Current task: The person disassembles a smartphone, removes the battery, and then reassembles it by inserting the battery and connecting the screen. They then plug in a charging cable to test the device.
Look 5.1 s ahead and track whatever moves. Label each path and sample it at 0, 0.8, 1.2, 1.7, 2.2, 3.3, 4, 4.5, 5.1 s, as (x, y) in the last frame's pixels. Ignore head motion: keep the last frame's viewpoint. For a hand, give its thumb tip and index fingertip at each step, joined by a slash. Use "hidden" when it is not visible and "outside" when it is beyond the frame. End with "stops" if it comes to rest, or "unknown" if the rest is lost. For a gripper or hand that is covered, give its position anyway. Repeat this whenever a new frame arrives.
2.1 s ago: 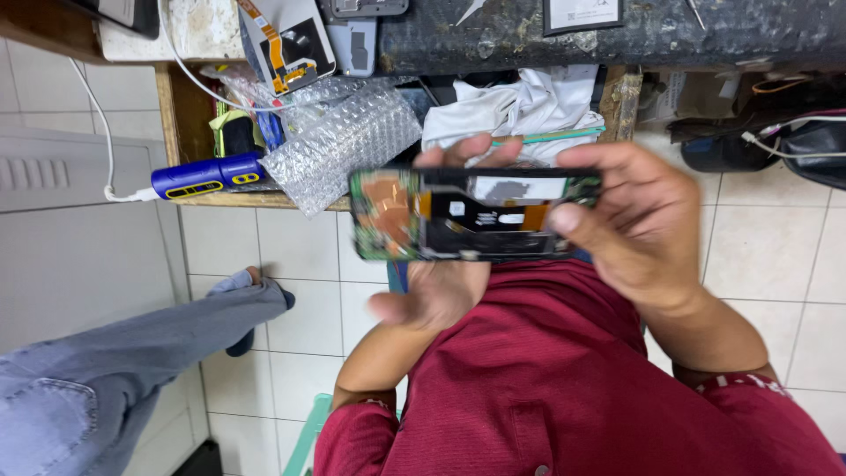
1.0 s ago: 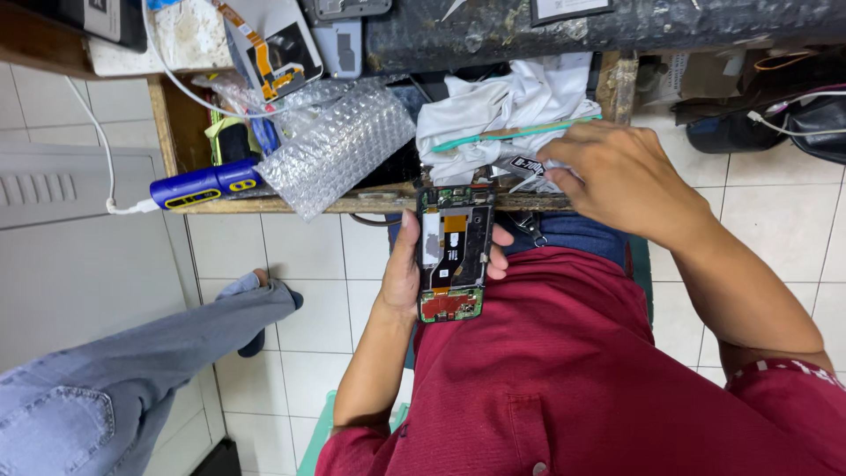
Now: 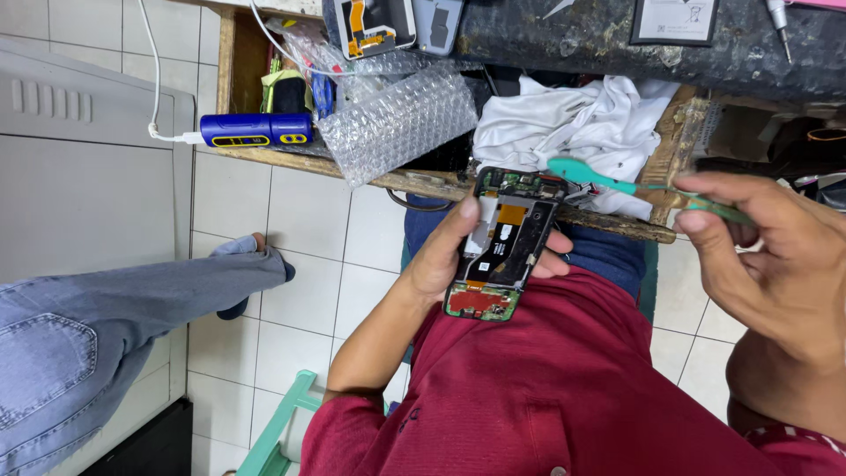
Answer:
opened smartphone with exposed circuit boards: (502, 245) (530, 259) (525, 247) (520, 252) (541, 274) (558, 277) (559, 281) (567, 281) (568, 281)
teal toothbrush: (648, 193) (609, 214) (636, 209) (627, 209) (634, 152) (604, 153) stops
left hand: (466, 196)/(549, 199) (530, 206)/(571, 195) (524, 198)/(556, 180) (518, 200)/(551, 182) (540, 224)/(585, 206) (576, 243)/(589, 217) (574, 242)/(600, 201) (545, 209)/(607, 231) (555, 225)/(604, 207)
right hand: (682, 209)/(689, 178) (666, 215)/(673, 195) (686, 227)/(694, 204) (680, 221)/(691, 199) (673, 167)/(676, 149) (590, 230)/(578, 204) (585, 237)/(573, 208) (575, 250)/(576, 203) (583, 242)/(574, 216)

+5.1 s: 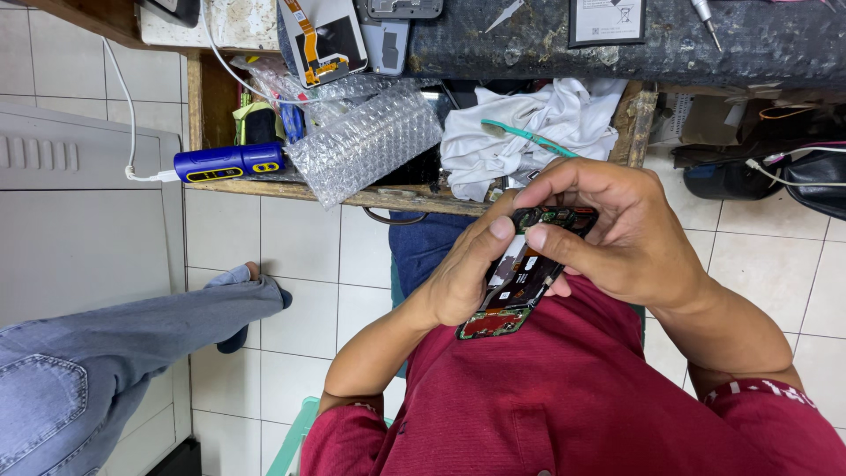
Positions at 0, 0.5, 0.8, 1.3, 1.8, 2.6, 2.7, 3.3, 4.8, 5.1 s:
opened smartphone with exposed circuit boards: (524, 271) (535, 274) (559, 272) (555, 302) (569, 297) (567, 300) (566, 301) (566, 299) (458, 206) (459, 230)
left hand: (500, 218)/(554, 196) (511, 223)/(535, 219) (538, 235)/(541, 244) (529, 270)/(525, 267) (550, 269)/(544, 268) (549, 273)/(540, 270) (550, 272)/(542, 269) (548, 274)/(542, 270) (404, 254)/(504, 197) (453, 309)/(481, 186)
right hand: (531, 232)/(520, 208) (537, 238)/(530, 214) (557, 239)/(553, 218) (551, 271)/(541, 251) (563, 272)/(555, 250) (562, 274)/(553, 252) (561, 272)/(552, 252) (562, 272)/(552, 252) (557, 267)/(555, 232) (551, 262)/(555, 235)

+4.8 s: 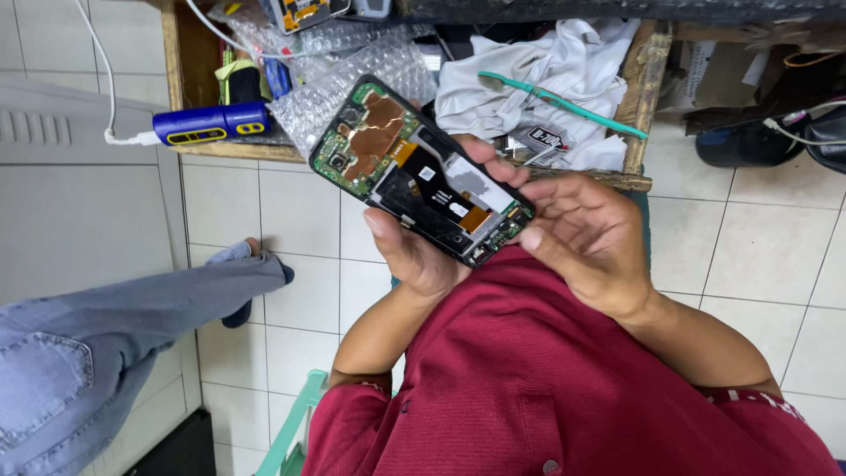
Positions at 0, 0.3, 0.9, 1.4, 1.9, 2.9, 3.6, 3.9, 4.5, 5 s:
opened smartphone with exposed circuit boards: (420, 171) (422, 197) (426, 204) (424, 204) (420, 192) (457, 176) (464, 185) (458, 182) (458, 171) (522, 223)
left hand: (359, 221)/(470, 160) (406, 275)/(442, 148) (419, 286)/(446, 153) (418, 282)/(454, 163) (384, 235)/(479, 169) (397, 184)/(514, 182) (423, 234)/(502, 175) (413, 230)/(514, 189) (461, 203)/(483, 150) (534, 264)/(510, 186)
right hand: (529, 233)/(526, 197) (524, 229)/(528, 200) (527, 226)/(528, 196) (528, 221)/(528, 195) (527, 219)/(523, 197) (520, 248)/(510, 167) (522, 252)/(513, 171) (522, 252)/(512, 169) (520, 249)/(524, 176) (549, 197)/(541, 151)

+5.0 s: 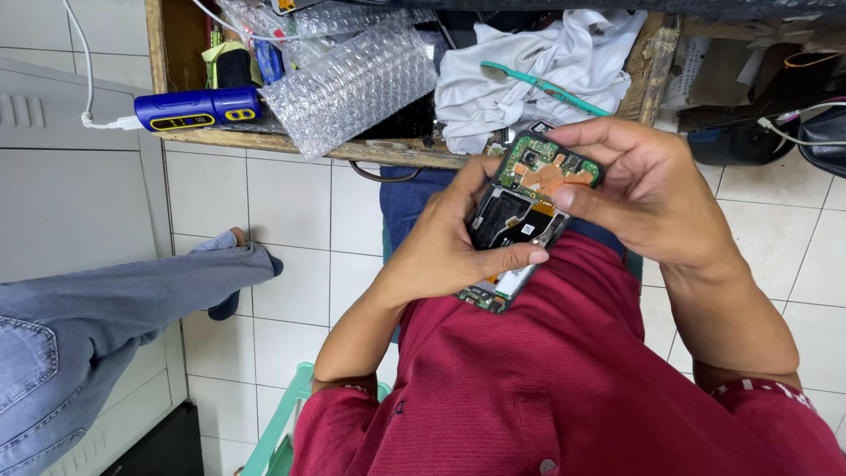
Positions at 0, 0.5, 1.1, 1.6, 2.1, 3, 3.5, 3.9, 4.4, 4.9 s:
opened smartphone with exposed circuit boards: (529, 216) (531, 184) (527, 195) (532, 194) (528, 203) (529, 207) (530, 209) (531, 208) (533, 208) (534, 216)
left hand: (542, 257)/(519, 177) (533, 222)/(520, 196) (528, 223)/(511, 205) (537, 229)/(527, 194) (535, 239)/(520, 213) (539, 240)/(520, 214) (538, 242)/(517, 218) (539, 243)/(518, 218) (542, 239)/(521, 212) (518, 218)/(502, 178)
right hand: (557, 190)/(551, 143) (562, 176)/(567, 122) (549, 191)/(548, 124) (554, 187)/(558, 125) (562, 193)/(550, 134) (551, 204)/(556, 132) (555, 213)/(562, 133) (558, 205)/(565, 140) (556, 205)/(572, 131) (560, 214)/(580, 122)

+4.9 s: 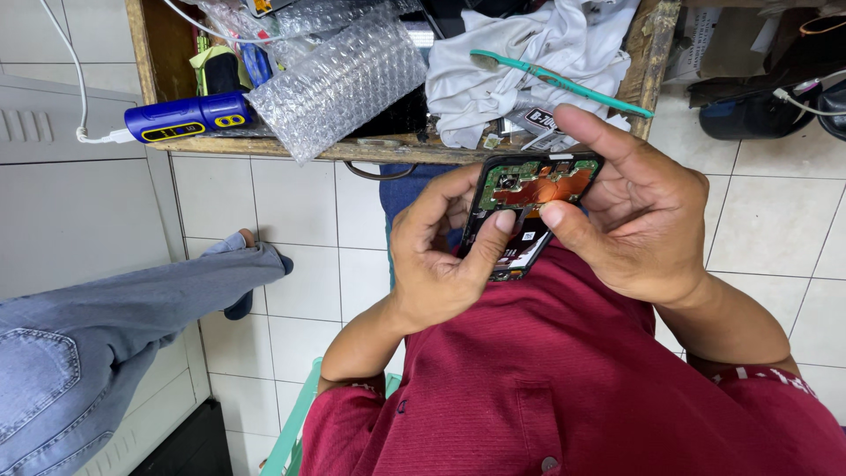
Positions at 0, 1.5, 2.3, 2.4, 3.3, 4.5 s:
opened smartphone with exposed circuit boards: (524, 213) (512, 221) (514, 222) (513, 221) (536, 220) (521, 177)
left hand: (508, 216)/(489, 175) (518, 224)/(492, 183) (519, 224)/(493, 180) (520, 225)/(494, 182) (479, 240)/(529, 197) (476, 199)/(464, 156)
right hand: (550, 210)/(566, 113) (534, 222)/(543, 143) (538, 225)/(541, 146) (535, 223)/(538, 144) (571, 190)/(561, 113) (576, 181)/(621, 92)

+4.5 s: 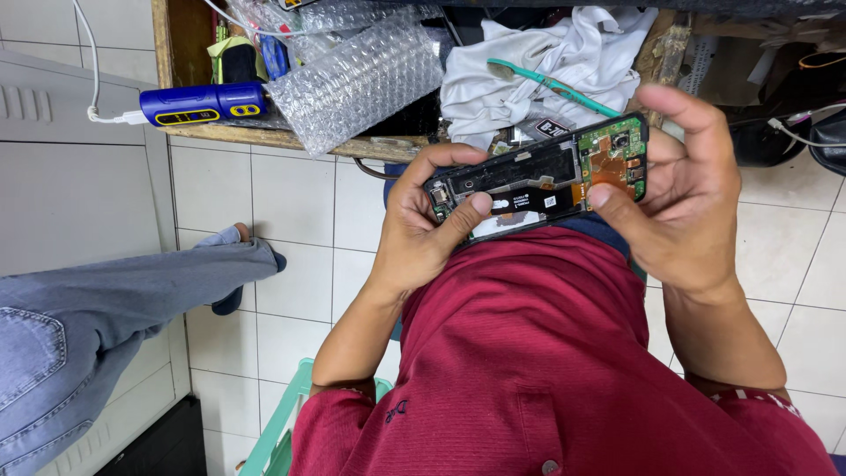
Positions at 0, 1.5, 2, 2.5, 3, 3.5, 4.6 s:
left hand: (490, 200)/(481, 158) (506, 199)/(483, 162) (515, 202)/(492, 164) (515, 199)/(491, 164) (514, 199)/(492, 164) (506, 199)/(472, 171) (534, 198)/(516, 191)
right hand: (590, 188)/(640, 105) (530, 213)/(544, 175) (537, 212)/(546, 184) (536, 214)/(542, 185) (535, 219)/(540, 187) (551, 198)/(656, 76) (550, 196)/(618, 92)

